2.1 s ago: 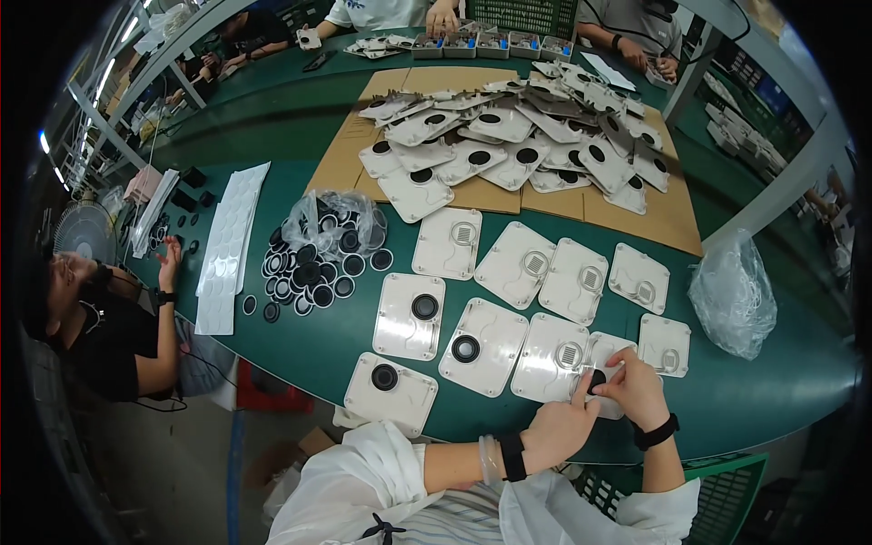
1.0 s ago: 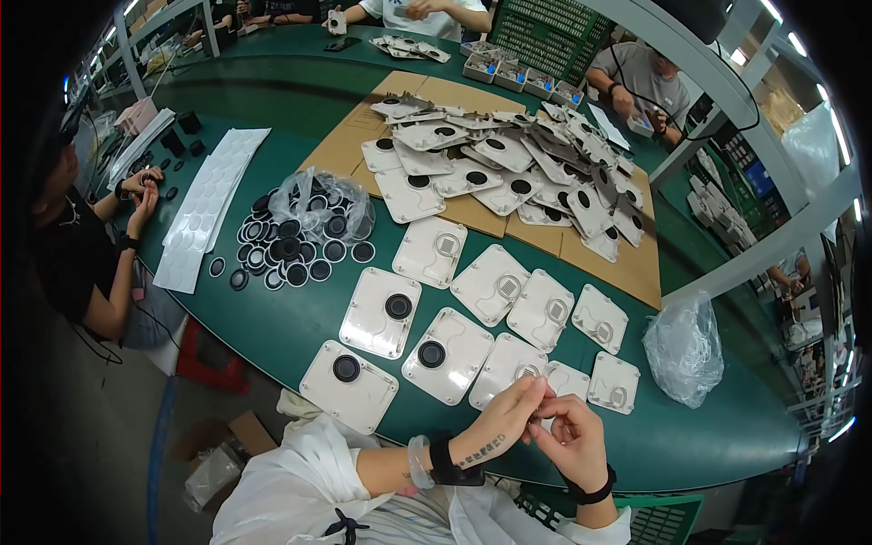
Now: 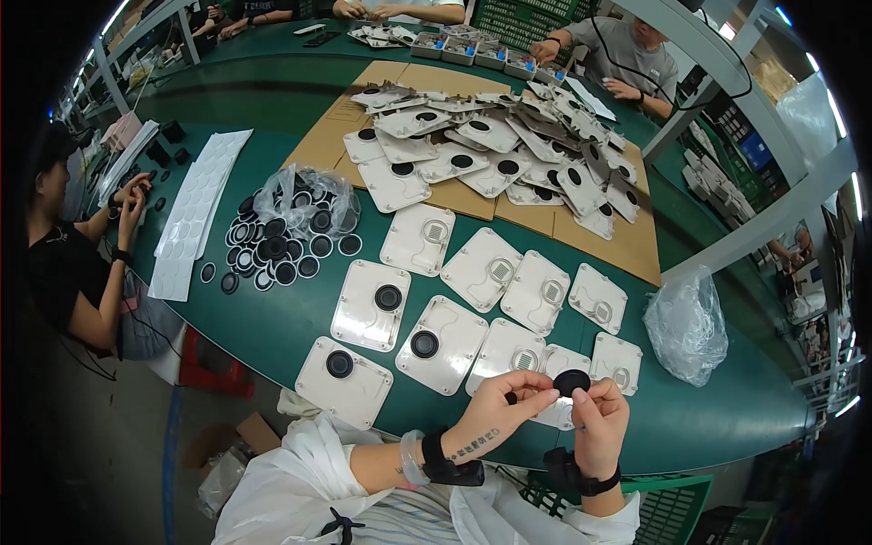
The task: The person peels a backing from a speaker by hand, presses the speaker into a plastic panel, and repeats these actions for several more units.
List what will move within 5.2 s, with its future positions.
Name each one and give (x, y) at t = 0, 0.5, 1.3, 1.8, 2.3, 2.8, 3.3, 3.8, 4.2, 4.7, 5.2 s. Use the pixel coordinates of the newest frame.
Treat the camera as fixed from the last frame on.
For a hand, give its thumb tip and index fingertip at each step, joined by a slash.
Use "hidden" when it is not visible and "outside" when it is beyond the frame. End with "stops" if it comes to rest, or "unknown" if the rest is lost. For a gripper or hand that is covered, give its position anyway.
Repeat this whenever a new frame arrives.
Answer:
black round speaker: (571, 383) (570, 370) (546, 384) (548, 385) (547, 380) (547, 388) (552, 396) (543, 373) (531, 357) stops
thin white backing rings: hidden hidden hidden hidden (608, 407) (589, 407) (566, 407) hidden hidden hidden hidden
left hand: (551, 396)/(552, 393) (538, 377)/(541, 380) (531, 400)/(530, 396) (529, 397)/(528, 394) (528, 394)/(527, 389) (530, 401)/(530, 395) (526, 405)/(525, 406) (516, 394)/(519, 384) (497, 407)/(502, 377) (497, 405)/(505, 373) (492, 399)/(512, 367)
right hand: (580, 390)/(589, 399) (571, 388)/(582, 382) (548, 401)/(550, 390) (547, 402)/(550, 391) (543, 402)/(549, 390) (545, 401)/(550, 390) (583, 395)/(589, 387) (546, 378)/(554, 362) (534, 353)/(538, 349) (533, 358)/(538, 353) (535, 362)/(546, 346)

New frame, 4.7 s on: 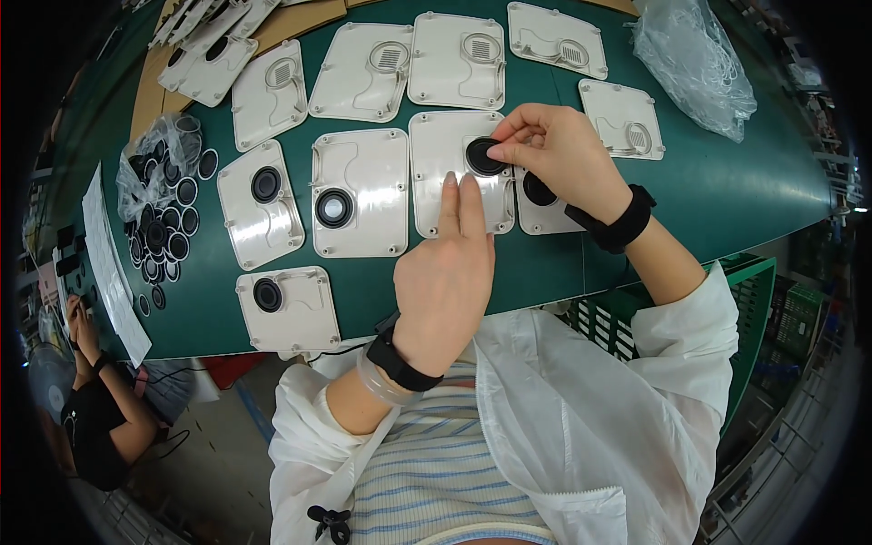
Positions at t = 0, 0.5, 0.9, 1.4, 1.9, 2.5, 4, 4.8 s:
black round speaker: hidden hidden hidden hidden (439, 181) (491, 145) (475, 169) (473, 165)
thin white backing rings: hidden hidden hidden (605, 152) hidden hidden (633, 166) (629, 179)
left hand: (478, 237)/(467, 190) (468, 232)/(473, 178) (481, 212)/(478, 191) (501, 193)/(482, 169) (333, 132)/(446, 98) (478, 178)/(480, 166) (482, 193)/(483, 180) (474, 187)/(476, 182)
right hand: (497, 151)/(502, 141) (502, 156)/(506, 128) (531, 169)/(514, 134) (528, 166)/(505, 139) (494, 204)/(485, 179) (528, 162)/(534, 148) (519, 187)/(506, 168) (513, 189)/(505, 172)

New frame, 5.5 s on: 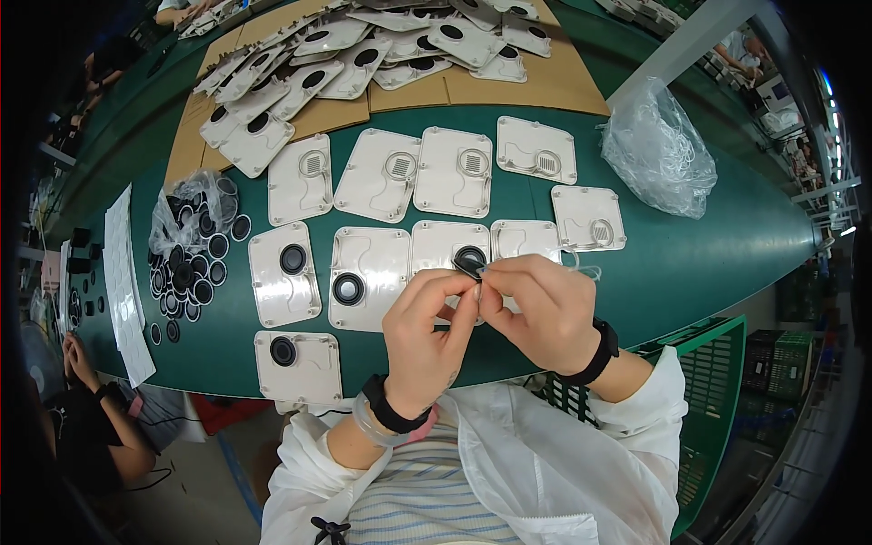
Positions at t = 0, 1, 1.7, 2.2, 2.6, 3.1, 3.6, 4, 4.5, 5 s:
black round speaker: (469, 271) (495, 287) (633, 223) (600, 229) (599, 229) (598, 229) stops
thin white backing rings: (585, 268) (533, 272) (605, 264) (627, 261) (627, 260) (626, 263) hidden hidden hidden (667, 251)
left hand: (473, 291)/(471, 281) (468, 302)/(475, 304) (610, 295)/(604, 266) (584, 297)/(590, 241) unknown
right hand: (492, 285)/(493, 272) (576, 266)/(574, 231) (646, 235)/(650, 229) (610, 231)/(611, 228) (612, 230)/(611, 228) (610, 230)/(609, 230) (604, 236)/(615, 230) (606, 228)/(620, 222) (616, 221)/(623, 218) (671, 212)/(668, 211)

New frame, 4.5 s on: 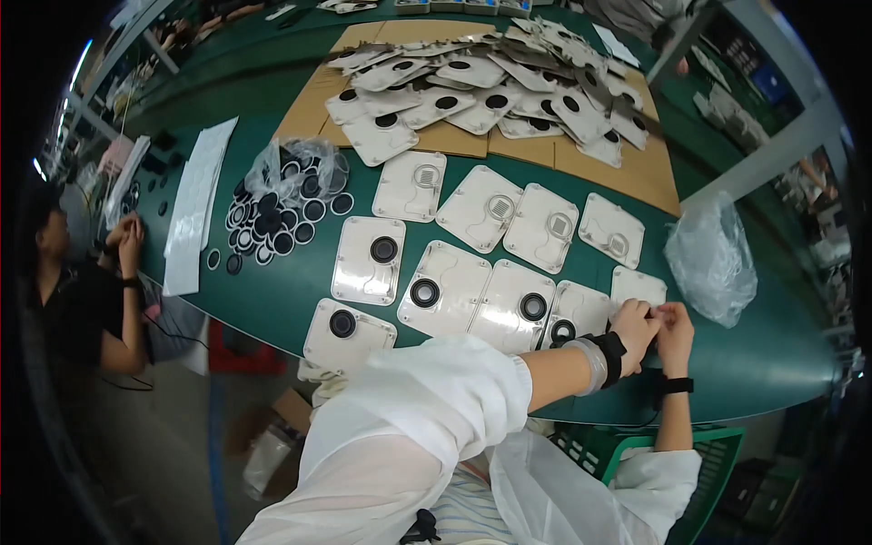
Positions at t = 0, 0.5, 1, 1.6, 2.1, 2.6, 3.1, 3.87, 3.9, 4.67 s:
black round speaker: hidden hidden hidden (366, 276) (510, 318) (494, 323) (485, 336) (485, 332) (485, 332) (478, 331)
bunch of black round speakers: hidden hidden (267, 209) (354, 308) (452, 355) (453, 349) (448, 357) stops
thin white backing rings: hidden (688, 340) (606, 328) (571, 347) (534, 366) hidden hidden hidden hidden hidden
left hand: (631, 360)/(643, 317) (317, 274)/(302, 250) (276, 221)/(260, 203) (358, 285)/(386, 270) (480, 340)/(487, 326) (484, 341)/(483, 338) (481, 351)/(484, 347) (482, 348)/(483, 347) (482, 348)/(482, 347) (477, 344)/(476, 340)
right hand: (651, 305)/(658, 305) (700, 306)/(698, 304) (609, 304)/(612, 301) (544, 340)/(545, 326) (527, 330)/(527, 324) (510, 345)/(516, 328) (504, 355)/(504, 342) (503, 356)/(500, 343) stops

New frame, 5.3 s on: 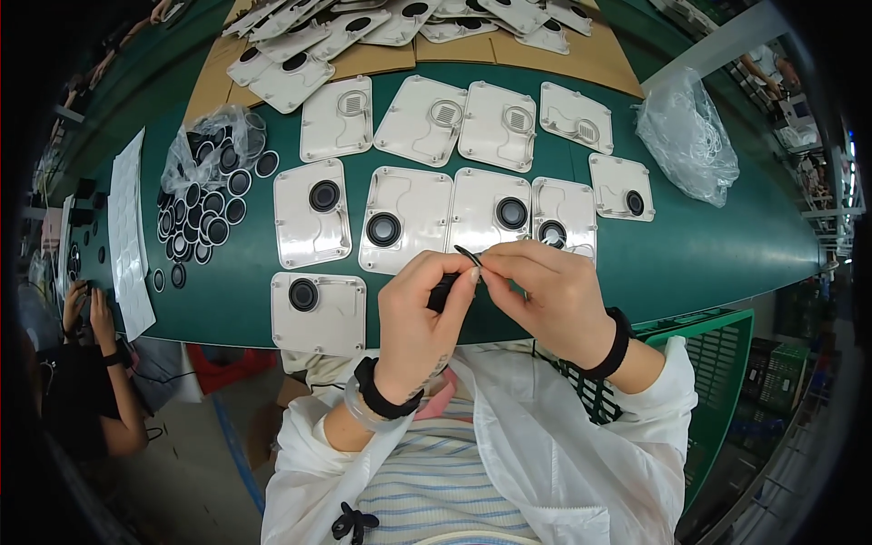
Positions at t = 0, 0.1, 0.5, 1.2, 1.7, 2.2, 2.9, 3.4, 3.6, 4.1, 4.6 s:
black round speaker: (469, 256) (471, 255) (470, 249) hidden hidden hidden hidden (498, 253) (502, 254) (508, 277) (510, 255)
bunch of black round speakers: (444, 292) (448, 293) (440, 284) hidden hidden hidden hidden (477, 280) (473, 277) (470, 311) (440, 315)
left hand: (470, 273)/(468, 270) (473, 273)/(470, 269) (474, 266)/(472, 263) (475, 272)/(474, 266) (459, 263)/(457, 258) (498, 268)/(490, 265) (500, 273)/(493, 267) (495, 273)/(489, 267) (498, 274)/(495, 272) (486, 282)/(498, 287) (448, 280)/(468, 290)
right hand: (495, 274)/(494, 262) (496, 274)/(494, 262) (498, 268)/(495, 254) (483, 275)/(476, 263) (461, 260)/(457, 243) (507, 264)/(499, 249) (507, 262)/(502, 252) (510, 251)/(509, 243) (512, 254)/(508, 240) (602, 213)/(597, 220) (503, 280)/(491, 262)

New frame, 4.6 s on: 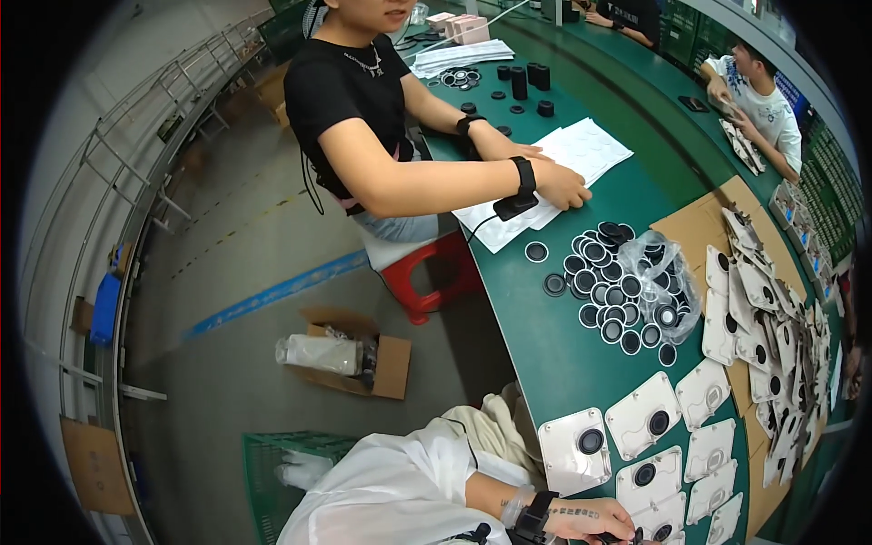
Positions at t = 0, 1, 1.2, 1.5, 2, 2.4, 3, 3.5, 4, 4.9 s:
black round speaker: outside (662, 534) (662, 535) (657, 537) (656, 538) (683, 537) (711, 535) stops
bunch of black round speakers: (606, 538) (596, 539) (595, 540) (591, 543) outside outside outside stops
left hand: (635, 536)/outside (625, 523)/(612, 540) (627, 523)/(612, 544) (626, 527)/outside outside outside outside stops
right hand: outside/(641, 544) (663, 543)/(669, 542) (660, 544)/(667, 543) (661, 542)/(667, 540) (662, 543)/(668, 539) outside (715, 539)/(713, 541) (714, 535)/(713, 535) (715, 533)/(714, 533) (708, 533)/(711, 534)

